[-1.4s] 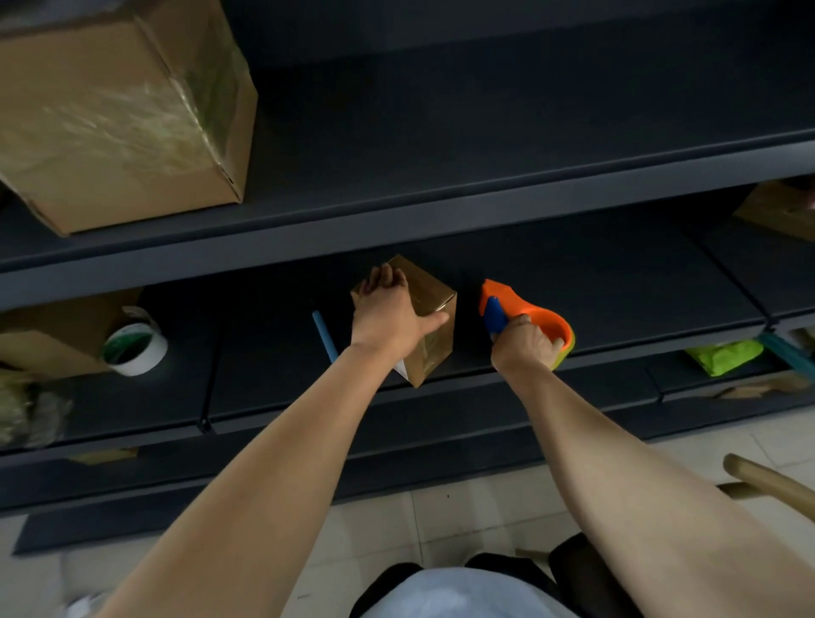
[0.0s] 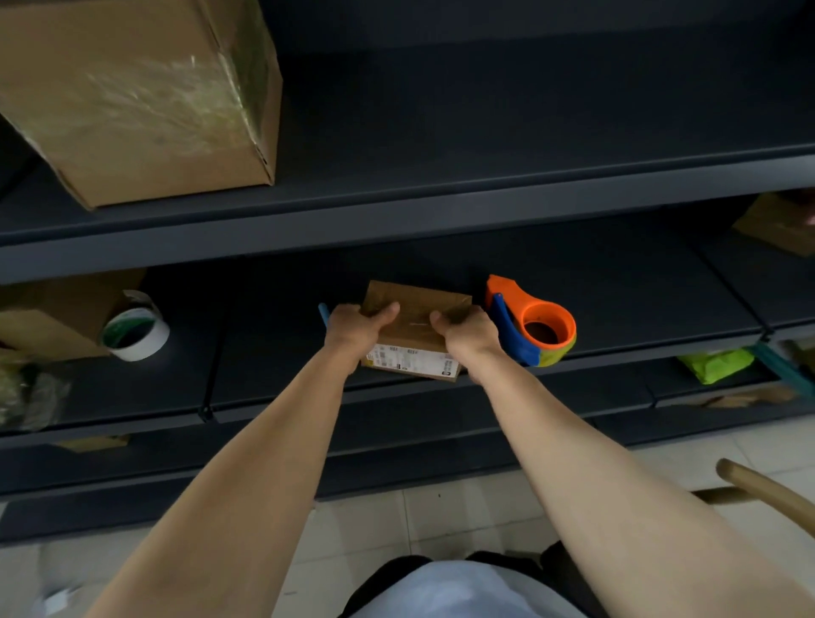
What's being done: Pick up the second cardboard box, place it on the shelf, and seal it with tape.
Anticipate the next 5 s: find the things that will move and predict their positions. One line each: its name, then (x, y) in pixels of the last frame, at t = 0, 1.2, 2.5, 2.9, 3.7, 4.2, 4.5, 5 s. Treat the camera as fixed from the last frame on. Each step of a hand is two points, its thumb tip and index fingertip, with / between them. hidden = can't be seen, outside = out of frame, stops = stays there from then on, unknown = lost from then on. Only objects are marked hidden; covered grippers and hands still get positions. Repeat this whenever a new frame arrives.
small cardboard box with white label: (415, 330) (412, 337) (418, 327) (425, 338) (537, 402) (448, 171) (416, 105) (402, 58)
left hand: (398, 301)/(387, 318) (380, 292)/(360, 309) (410, 368)/(395, 337) (414, 376)/(395, 341) (523, 494)/(445, 385) (428, 210)/(315, 149) (398, 127)/(319, 89) (386, 83)/(331, 56)
right hand: (432, 308)/(454, 310) (437, 308)/(453, 319) (422, 362)/(450, 321) (431, 367)/(456, 327) (570, 460)/(595, 345) (487, 183)/(513, 103) (443, 104)/(471, 69) (417, 65)/(447, 35)

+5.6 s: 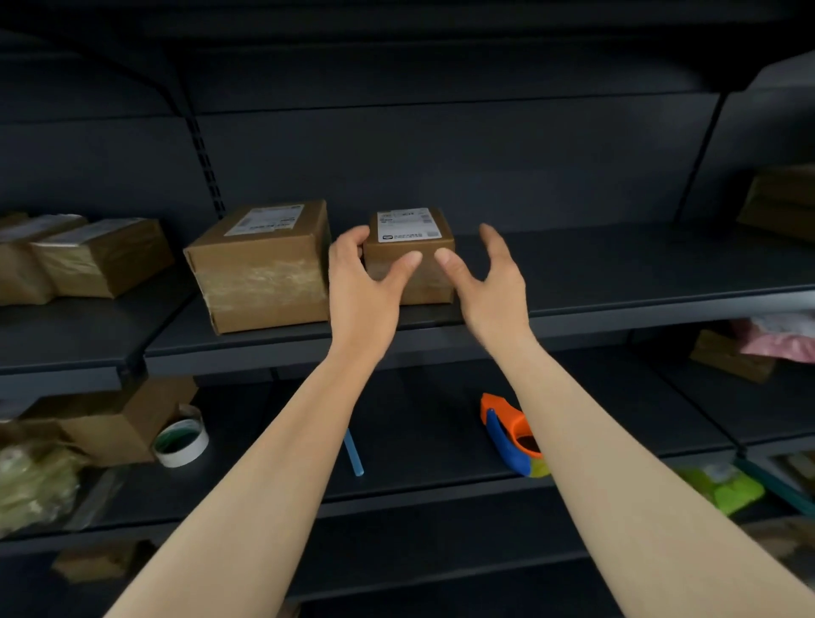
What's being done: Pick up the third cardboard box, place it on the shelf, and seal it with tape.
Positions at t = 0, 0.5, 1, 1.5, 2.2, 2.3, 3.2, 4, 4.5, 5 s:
small plain cardboard box: hidden hidden outside outside outside outside outside (449, 476) (420, 450) (425, 434)
left hand: (415, 252)/(371, 223) (632, 327)/(593, 280) outside outside outside outside outside/(763, 610) (429, 448)/(401, 455) (400, 418)/(370, 427) (399, 425)/(375, 415)
right hand: (440, 247)/(485, 219) (671, 332)/(736, 296) outside outside outside outside outside (493, 499)/(503, 451) (476, 464)/(469, 439) (480, 412)/(480, 411)

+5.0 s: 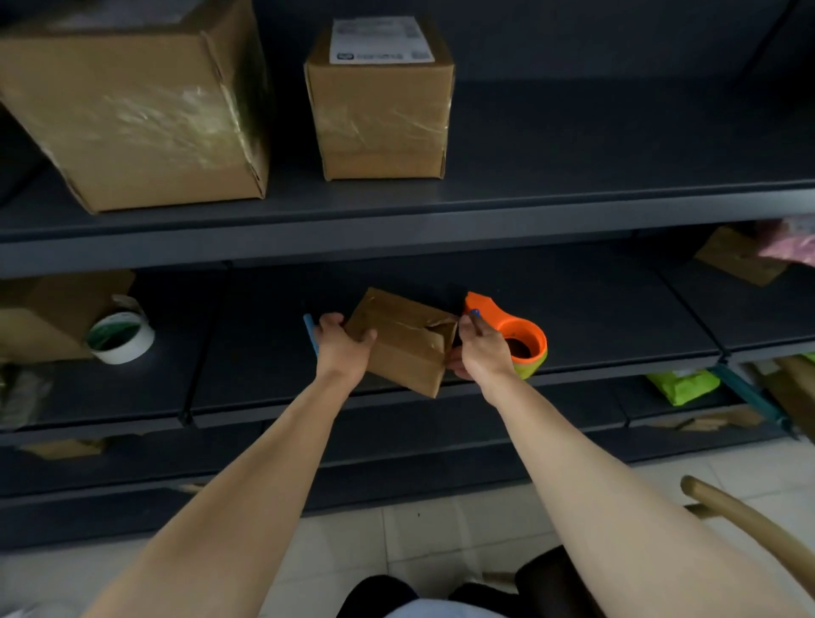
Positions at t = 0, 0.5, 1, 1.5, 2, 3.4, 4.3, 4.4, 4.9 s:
orange and blue tape dispenser: (511, 335) (511, 335) (511, 335) (511, 335) (511, 335) (482, 353) (500, 390) (499, 395) (484, 403)
left hand: (371, 327)/(342, 316) (397, 333)/(389, 334) (392, 338)/(391, 323) (400, 340)/(392, 323) (404, 344)/(392, 322) (427, 286)/(434, 309) (384, 293)/(392, 311) (385, 274)/(396, 310) (406, 312)/(398, 313)
right hand: (464, 316)/(463, 313) (433, 323)/(435, 326) (423, 328)/(424, 335) (415, 335)/(425, 332) (415, 339)/(423, 334) (505, 332)/(514, 371) (507, 362)/(525, 396) (506, 366)/(520, 396) (488, 375)/(505, 408)

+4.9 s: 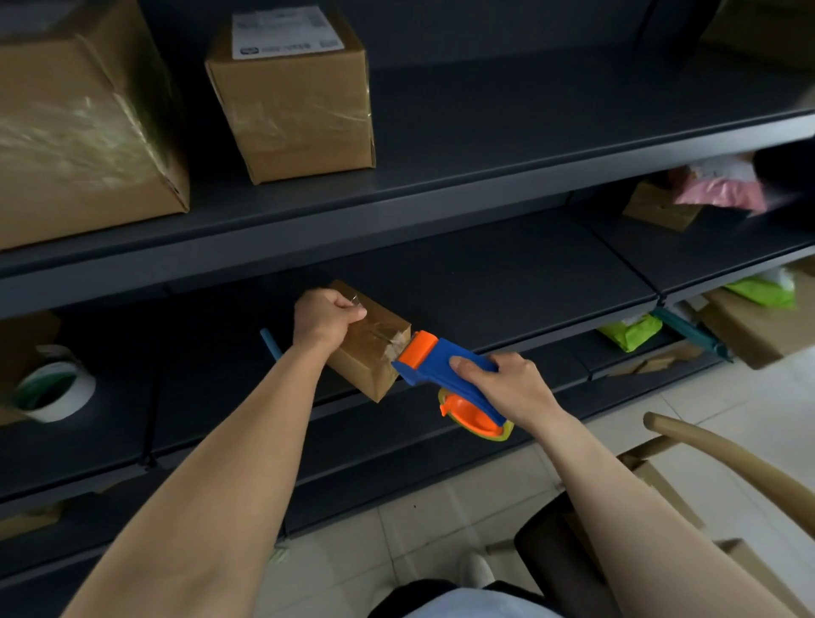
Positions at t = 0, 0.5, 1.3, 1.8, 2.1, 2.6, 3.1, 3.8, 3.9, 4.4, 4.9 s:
orange and blue tape dispenser: (455, 384) (445, 387) (448, 395) (458, 419) (444, 415) (456, 380) (437, 338) (474, 359) (488, 371) (436, 368) (436, 369)
left hand: (364, 309)/(356, 311) (351, 310)/(344, 307) (375, 327)/(376, 312) (400, 333)/(376, 308) (399, 341)/(374, 307) (375, 300)/(362, 286) (320, 288)/(310, 282) (347, 286)/(341, 273) (347, 288)/(341, 274) (366, 296)/(345, 287) (385, 317)/(345, 285)
right hand: (454, 355)/(475, 384) (442, 359)/(463, 386) (452, 378)/(474, 409) (453, 395)/(476, 423) (438, 388)/(461, 416) (438, 352)/(465, 367) (411, 300)/(444, 314) (450, 324)/(479, 343) (464, 335)/(491, 356) (414, 336)/(441, 352) (413, 336)/(442, 355)

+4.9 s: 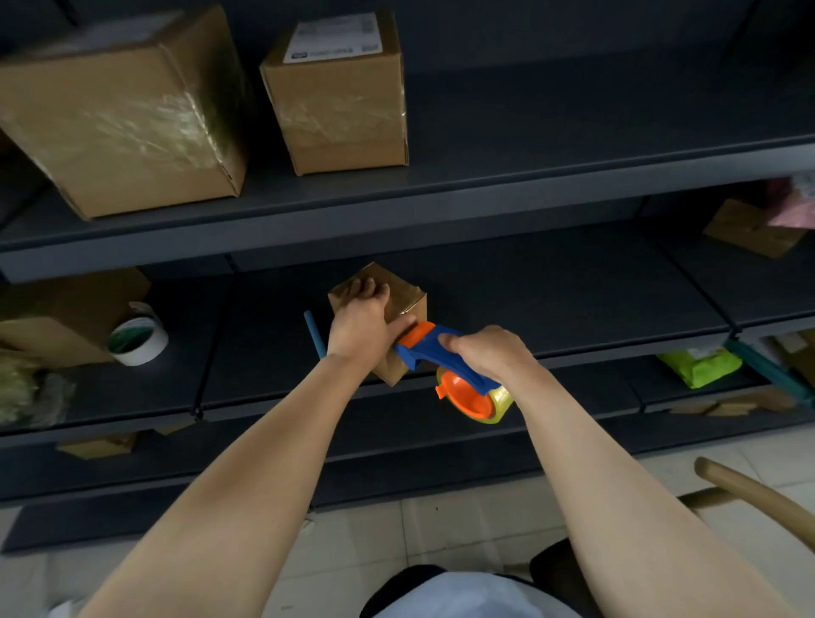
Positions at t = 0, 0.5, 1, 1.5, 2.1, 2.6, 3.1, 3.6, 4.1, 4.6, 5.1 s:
small plain cardboard box: (379, 320) (383, 328) (376, 334) (382, 329) (380, 329) (380, 328) (380, 324) (377, 325) (394, 311) (380, 317) (388, 312)
orange and blue tape dispenser: (457, 370) (436, 337) (413, 324) (504, 370) (476, 366) (473, 371) (491, 384) (456, 391) (488, 332) (441, 316) (495, 368)
left hand: (413, 312)/(380, 277) (365, 284)/(363, 291) (345, 304)/(357, 287) (344, 308)/(362, 286) (392, 316)/(370, 293) (424, 329)/(375, 295) (424, 329)/(379, 289) (420, 328)/(374, 287) (398, 275)/(385, 293) (369, 289)/(382, 272) (384, 276)/(391, 267)
right hand: (437, 334)/(465, 356) (415, 300)/(451, 314) (388, 285)/(421, 299) (481, 340)/(509, 355) (450, 336)/(478, 347) (451, 340)/(480, 355) (477, 354)/(501, 378) (445, 361)/(469, 380) (455, 294)/(493, 301) (412, 274)/(448, 284) (474, 334)/(500, 354)

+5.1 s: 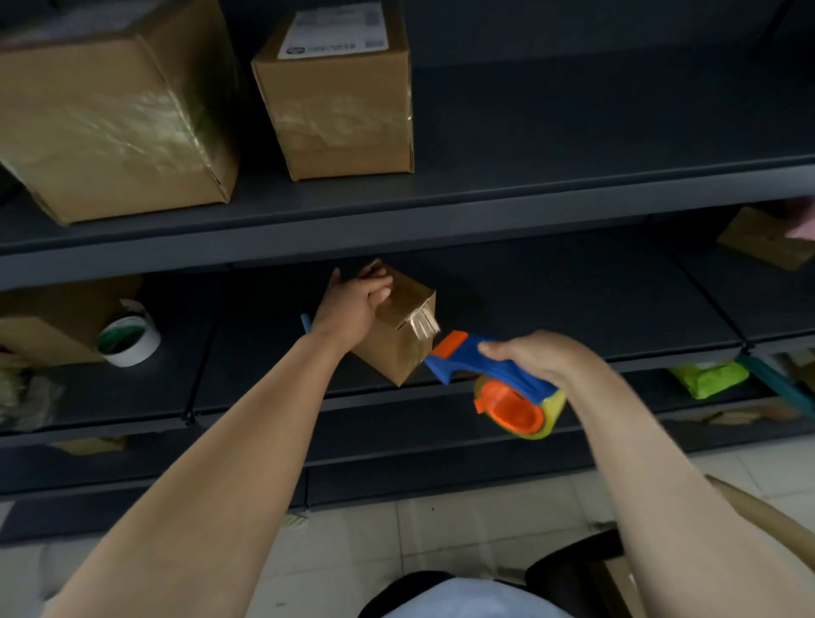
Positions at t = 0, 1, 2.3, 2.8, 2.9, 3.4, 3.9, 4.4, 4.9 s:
small plain cardboard box: (387, 321) (407, 343) (398, 343) (400, 343) (398, 343) (399, 341) (400, 341) (400, 343) (393, 342)
orange and blue tape dispenser: (498, 382) (474, 352) (521, 356) (501, 324) stops
left hand: (384, 284)/(392, 273) (407, 306)/(389, 316) (377, 306)/(361, 322) (376, 304)/(347, 304) (376, 303)/(348, 306) (381, 306)/(357, 313) (353, 297)/(358, 328) (354, 298)/(359, 319) (353, 311)/(342, 304)
right hand: (477, 348)/(503, 371) (446, 321)/(484, 324) (479, 348)/(508, 333) (469, 309)/(492, 305) (421, 304)/(463, 310) (423, 319)/(448, 311) (442, 316)/(459, 313) (428, 323)/(448, 334) (397, 353)/(460, 318)

